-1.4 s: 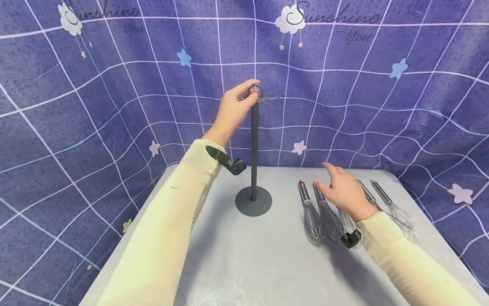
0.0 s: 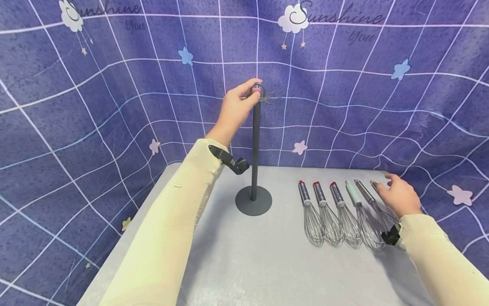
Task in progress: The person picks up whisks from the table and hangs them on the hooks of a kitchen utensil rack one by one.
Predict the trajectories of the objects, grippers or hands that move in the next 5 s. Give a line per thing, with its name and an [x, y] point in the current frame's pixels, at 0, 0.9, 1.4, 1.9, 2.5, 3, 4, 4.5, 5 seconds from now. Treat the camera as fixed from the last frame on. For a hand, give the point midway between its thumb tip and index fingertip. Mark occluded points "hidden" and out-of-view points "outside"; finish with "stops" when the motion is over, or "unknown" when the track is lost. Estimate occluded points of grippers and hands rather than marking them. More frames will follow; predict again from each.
small steel whisk: [377, 188] [377, 188] hidden hidden [402, 193] [392, 182] [374, 163] [361, 159] [346, 166]
right hand: [377, 179] [387, 198] unknown

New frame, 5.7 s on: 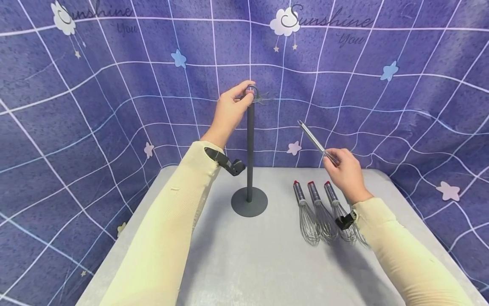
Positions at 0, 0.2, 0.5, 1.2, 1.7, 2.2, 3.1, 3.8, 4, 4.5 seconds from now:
small steel whisk: [327, 155] [325, 153] [323, 150] [315, 144] [312, 140] [307, 138] [296, 142] [286, 144] [282, 144] [267, 137]
right hand: [320, 155] [319, 153] [317, 150] [309, 145] [306, 141] [301, 140] [289, 142] [279, 145] [276, 145] [271, 147]

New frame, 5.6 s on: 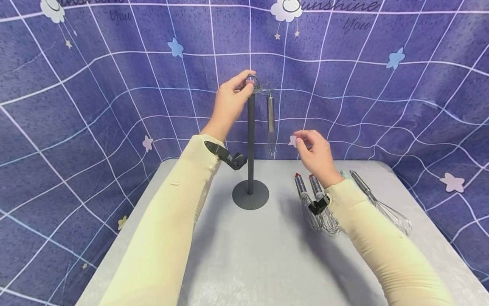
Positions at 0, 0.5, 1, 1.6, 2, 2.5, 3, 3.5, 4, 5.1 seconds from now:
right hand: [292, 137] [328, 144] [363, 158] [370, 177] [367, 190] [368, 199] [369, 201] [368, 201] [371, 204] [372, 196]

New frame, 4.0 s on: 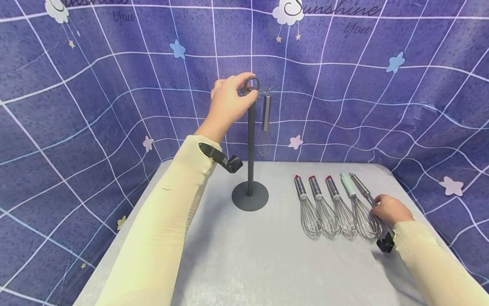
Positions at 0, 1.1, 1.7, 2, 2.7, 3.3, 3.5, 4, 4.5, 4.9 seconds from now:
long steel whisk: [376, 204] [378, 197] [367, 179] [359, 174] [344, 160] [334, 155] [332, 154] [327, 151] [318, 148] [311, 148]
right hand: [371, 207] [372, 198] [356, 179] [348, 172] [334, 160] [326, 155] [323, 153] [316, 149] [307, 146] [300, 147]

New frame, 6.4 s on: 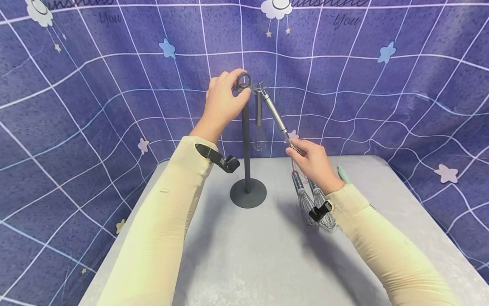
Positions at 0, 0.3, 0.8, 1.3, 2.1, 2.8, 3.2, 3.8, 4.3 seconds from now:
long steel whisk: [292, 145] [287, 146] [276, 144] [270, 142] [265, 141] stops
right hand: [283, 145] [278, 147] [269, 149] [261, 149] [254, 148] [252, 149] [253, 154] [256, 160] [260, 162]

